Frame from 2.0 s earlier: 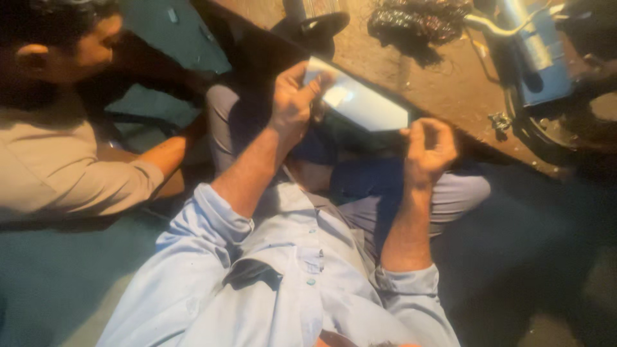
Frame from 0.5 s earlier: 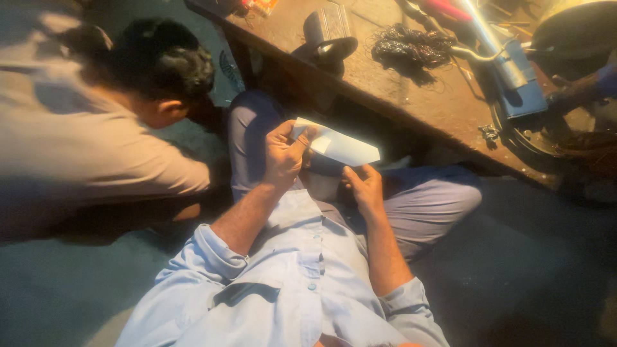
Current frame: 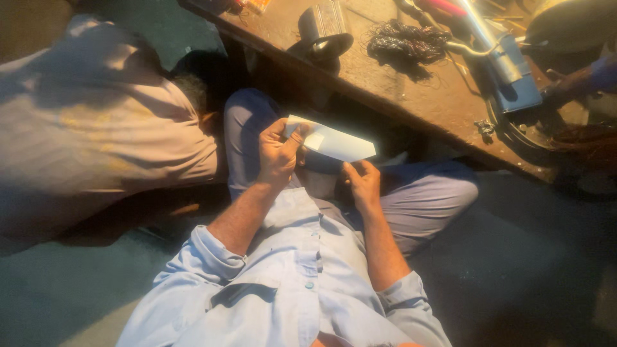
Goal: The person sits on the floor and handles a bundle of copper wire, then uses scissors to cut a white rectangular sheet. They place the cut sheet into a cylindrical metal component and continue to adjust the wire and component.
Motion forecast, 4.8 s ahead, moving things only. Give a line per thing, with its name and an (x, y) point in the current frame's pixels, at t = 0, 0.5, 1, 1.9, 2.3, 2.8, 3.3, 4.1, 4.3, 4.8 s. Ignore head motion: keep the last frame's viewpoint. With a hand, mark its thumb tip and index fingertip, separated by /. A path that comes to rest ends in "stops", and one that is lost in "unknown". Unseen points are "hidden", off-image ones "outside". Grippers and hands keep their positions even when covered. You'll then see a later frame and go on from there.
white sheet with pointed end: (337, 142) (336, 144) (336, 143) (333, 133) (328, 146) hidden hidden (303, 130) (328, 138) (364, 153)
gold-handled scissors: hidden hidden hidden (190, 92) hidden hidden hidden (405, 81) (403, 78) (398, 110)
small white insulation piece: (308, 135) (308, 137) (308, 137) (302, 132) (299, 144) hidden hidden (273, 128) (295, 133) (341, 139)
left hand: (305, 125)/(308, 129) (303, 127)/(306, 130) (303, 127)/(306, 130) (299, 125)/(304, 121) (286, 130)/(287, 133) unknown
right hand: (343, 162)/(344, 161) (343, 162)/(343, 163) (345, 162)/(345, 164) (366, 316)/(353, 315) (365, 317)/(336, 308) (342, 295)/(325, 289) (343, 268)/(329, 268) (405, 97)/(414, 76) (405, 93)/(413, 78) (394, 126)/(406, 114)

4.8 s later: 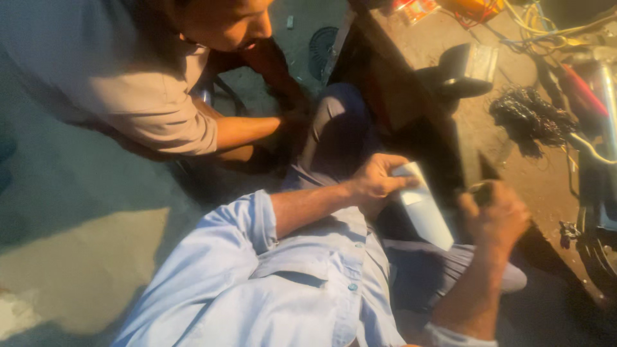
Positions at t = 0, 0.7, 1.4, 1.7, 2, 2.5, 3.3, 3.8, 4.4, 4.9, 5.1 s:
white sheet with pointed end: (427, 212) (474, 191) (534, 141) (537, 147) stops
gold-handled scissors: (473, 181) (403, 199) (461, 189) (476, 179) (477, 174) (482, 172) (482, 175) (492, 172) (484, 176) (482, 176) (488, 172)
small white insulation piece: (412, 187) (458, 159) (548, 122) (547, 121) (547, 116) (548, 113) (545, 115) (549, 117) (546, 120) stops
left hand: (416, 180)/(420, 177) (464, 157)/(468, 157) (552, 109)/(551, 110) (550, 111)/(544, 112) (545, 108)/(538, 109) (546, 103)/(538, 106) (544, 107)/(536, 109) (550, 107)/(544, 110) (546, 112)/(543, 113) stops
right hand: (461, 195)/(481, 189) (396, 224)/(384, 209) (451, 209)/(430, 196) (471, 195)/(445, 191) (470, 187)/(445, 190) (473, 187)/(447, 189) (473, 190)/(449, 195) (484, 185)/(458, 190) (467, 185)/(451, 193) (466, 184)/(449, 191) (473, 182)/(454, 187)

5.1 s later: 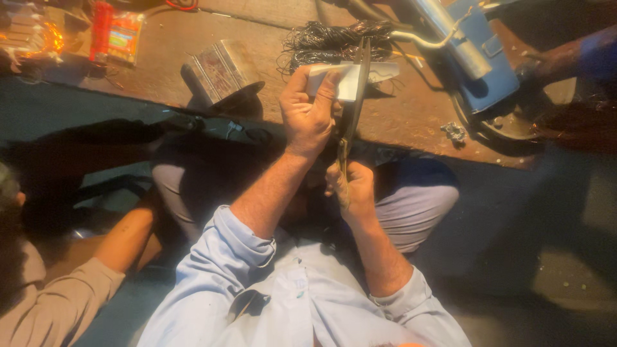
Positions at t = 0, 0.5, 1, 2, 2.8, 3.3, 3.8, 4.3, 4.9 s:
gold-handled scissors: (344, 147) (363, 147) (417, 153) (415, 112) stops
small white insulation piece: (343, 82) (341, 86) (341, 95) (274, 166) (258, 165) (235, 182) (237, 182) (231, 176) (202, 162)
small white insulation piece: (322, 69) (322, 72) (321, 76) (282, 169) (287, 161) (278, 163) (262, 170) (251, 161) (261, 102)
left hand: (336, 76)/(337, 72) (334, 79)/(337, 75) (332, 84)/(338, 80) (267, 165)/(264, 161) (254, 160)/(251, 152) (255, 179)/(256, 155) (244, 185)/(248, 175) (236, 173)/(233, 160) (220, 122)/(177, 68)
right hand: (334, 174)/(329, 178) (352, 172)/(346, 175) (397, 176)/(421, 172) (291, 167)/(291, 164) (297, 159)/(303, 161) (289, 168)/(296, 164) (267, 192)/(261, 156) (257, 174)/(258, 152) (269, 106)/(273, 99)

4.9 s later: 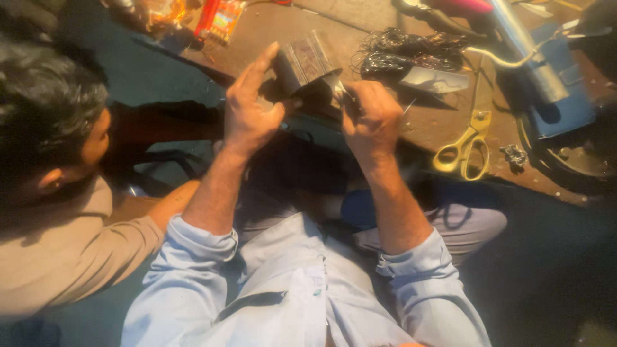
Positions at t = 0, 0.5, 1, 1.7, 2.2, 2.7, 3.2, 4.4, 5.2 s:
cylindrical metal stator core: (308, 63) (308, 63) (311, 74) (309, 73) (311, 73) (313, 73) (314, 71) (313, 72) (324, 64)
small white insulation piece: (271, 132) (253, 119) (270, 94) (270, 93) (268, 93) (272, 96) (270, 102) (265, 104) hidden
small white insulation piece: (335, 87) (341, 68) (341, 69) (338, 67) (341, 67) (340, 72) hidden hidden hidden
left hand: (294, 100)/(275, 43) (274, 68)/(274, 47) (314, 57)/(314, 29) (310, 48)/(314, 32) (309, 49)/(313, 32) (297, 48)/(298, 23) (305, 53)/(296, 23) (291, 60)/(292, 23) (302, 74)/(274, 37)
right hand: (341, 92)/(347, 86) (350, 77)/(347, 62) (355, 76)/(350, 60) (353, 74)/(345, 60) (348, 68)/(353, 55) (344, 72)/(360, 48) (340, 76)/(355, 45) (340, 78)/(362, 39) (339, 53)/(356, 23)

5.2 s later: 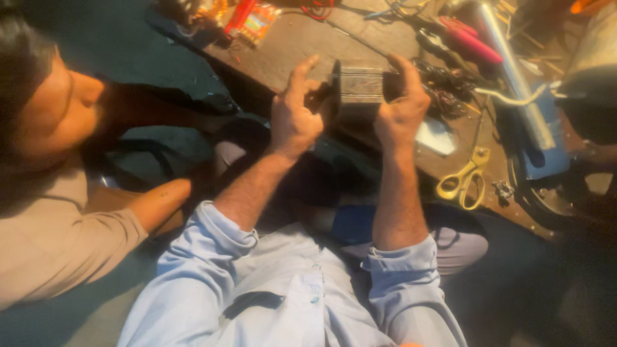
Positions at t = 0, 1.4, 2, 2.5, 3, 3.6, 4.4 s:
cylindrical metal stator core: (361, 90) (359, 103) (359, 103) (359, 103) (359, 103) (360, 103) (362, 98)
small white insulation piece: hidden (297, 138) (346, 184) (366, 178) (365, 177) (390, 159) (401, 153)
left hand: (332, 94)/(316, 56) (316, 89)/(304, 62) (357, 151)/(352, 143) (354, 176)/(353, 166) (357, 171)/(357, 160) (365, 126)/(354, 82) (356, 97)/(374, 51)
right hand: (370, 81)/(390, 56) (387, 95)/(402, 81) (344, 197)/(344, 187) (362, 193)/(378, 168) (357, 191)/(378, 166) (384, 170)/(405, 153) (396, 161)/(413, 146)

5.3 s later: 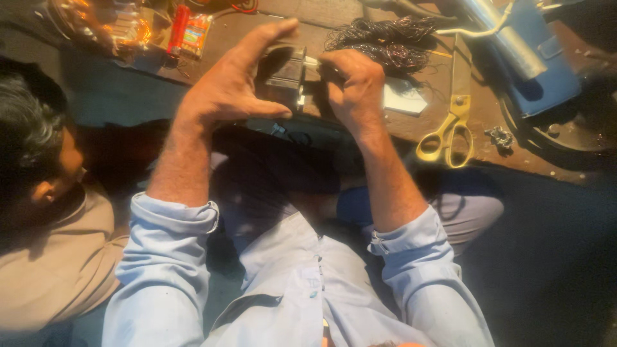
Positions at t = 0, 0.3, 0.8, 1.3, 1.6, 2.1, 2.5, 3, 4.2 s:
cylindrical metal stator core: (284, 76) (280, 76) (280, 73) (281, 75) (281, 73) (280, 74) (281, 72) (305, 58) (288, 62)
left hand: (281, 109)/(283, 22) (256, 57)/(249, 25) (280, 55)/(271, 40) (279, 54)/(271, 39) (260, 65)/(259, 46) (258, 68)/(248, 36) (266, 71)/(239, 27) (264, 66)/(230, 21) (250, 66)/(235, 30)
right hand: (327, 74)/(321, 56) (332, 81)/(317, 58) (311, 65)/(313, 45) (317, 65)/(310, 47) (317, 65)/(321, 59) (309, 79)/(304, 63) (306, 77)/(307, 64) (327, 58)/(322, 52) (317, 51)/(322, 38)

